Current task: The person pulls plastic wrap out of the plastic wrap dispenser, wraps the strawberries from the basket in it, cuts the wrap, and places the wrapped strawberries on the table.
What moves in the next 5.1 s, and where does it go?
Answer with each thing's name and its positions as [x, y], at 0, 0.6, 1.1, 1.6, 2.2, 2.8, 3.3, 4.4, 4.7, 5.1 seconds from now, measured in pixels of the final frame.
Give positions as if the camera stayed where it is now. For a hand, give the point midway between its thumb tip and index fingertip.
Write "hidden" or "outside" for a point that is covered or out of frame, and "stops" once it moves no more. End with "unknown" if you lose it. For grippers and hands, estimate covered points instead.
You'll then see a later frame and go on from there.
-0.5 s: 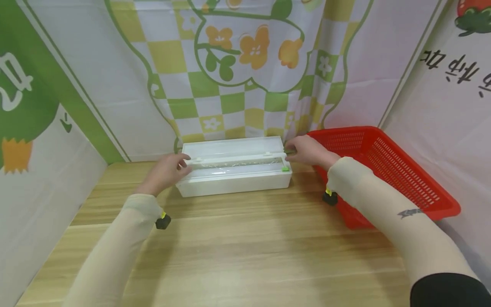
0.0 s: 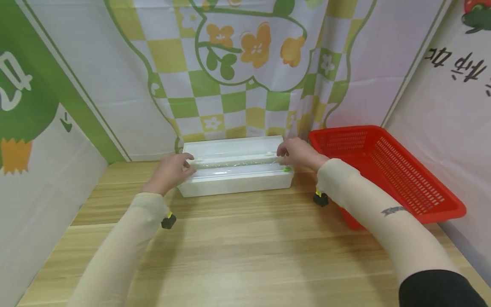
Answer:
clear plastic wrap sheet: [236, 163] [234, 164] [235, 163] [234, 162] [236, 162] [235, 160] [235, 158] [233, 144] [233, 140] [231, 133]
left hand: [190, 165] [191, 164] [188, 167] [186, 168] [187, 167] [185, 162] [184, 157] [175, 130] [170, 121] [163, 104]
right hand: [272, 159] [270, 162] [272, 162] [272, 161] [273, 158] [274, 154] [275, 151] [280, 126] [280, 117] [282, 100]

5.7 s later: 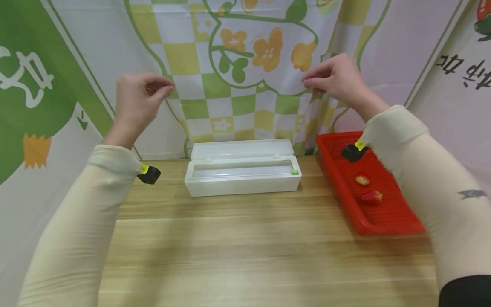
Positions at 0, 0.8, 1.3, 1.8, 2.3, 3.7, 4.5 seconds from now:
clear plastic wrap sheet: [241, 125] [240, 122] [240, 132] [241, 145] [242, 161] [244, 211] [245, 217]
left hand: [168, 88] [159, 83] [151, 109] [148, 134] [147, 165] unknown
right hand: [296, 84] [305, 76] [315, 96] [323, 120] unknown

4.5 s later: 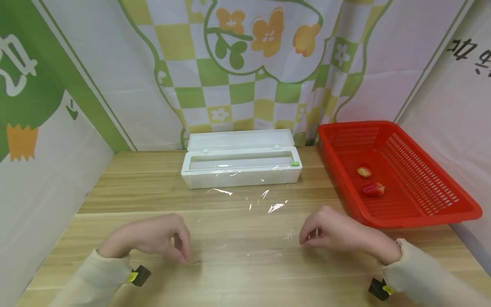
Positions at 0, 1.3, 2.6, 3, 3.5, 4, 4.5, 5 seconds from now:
right hand: [294, 242] [294, 258] [303, 263] [305, 254] [317, 220] [341, 176] [356, 164] [356, 172]

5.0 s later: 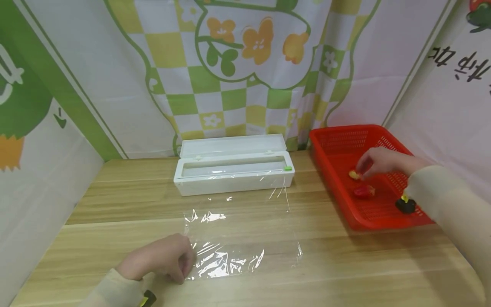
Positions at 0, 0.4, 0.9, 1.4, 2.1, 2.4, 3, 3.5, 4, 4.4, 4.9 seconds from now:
red strawberry with yellowish top: [364, 192] [364, 192] [363, 192] [363, 192] [362, 190] [362, 185] [357, 171] [344, 167] [316, 182] [294, 197] [277, 215]
right hand: [348, 175] [348, 182] [347, 187] [352, 189] [349, 188] [348, 183] [344, 172] [331, 169] [306, 181] [285, 196] [267, 214]

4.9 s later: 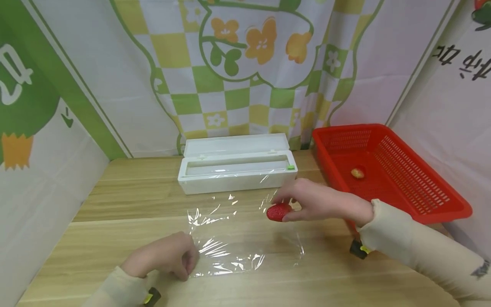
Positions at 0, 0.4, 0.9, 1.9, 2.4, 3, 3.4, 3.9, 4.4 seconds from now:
red strawberry with yellowish top: [280, 212] [266, 227] [250, 244] [245, 247] stops
left hand: [179, 270] [180, 271] [180, 270] [178, 269] [180, 271] [207, 273] [206, 268] [211, 260] [213, 247]
right hand: [270, 213] [258, 228] [242, 243] [238, 248] stops

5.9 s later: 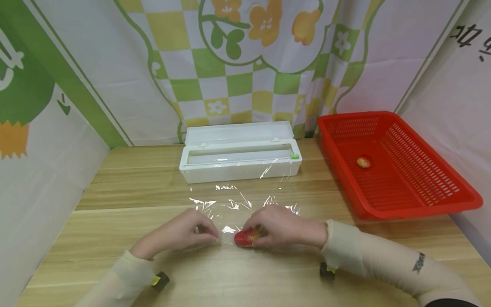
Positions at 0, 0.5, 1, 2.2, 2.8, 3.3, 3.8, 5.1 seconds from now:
left hand: [212, 238] [199, 246] [199, 231] [242, 240] [241, 236] [241, 236] [240, 237] [240, 232]
right hand: [241, 237] [241, 236] [241, 236] [240, 236] [251, 234] [274, 242] [287, 231] [244, 235]

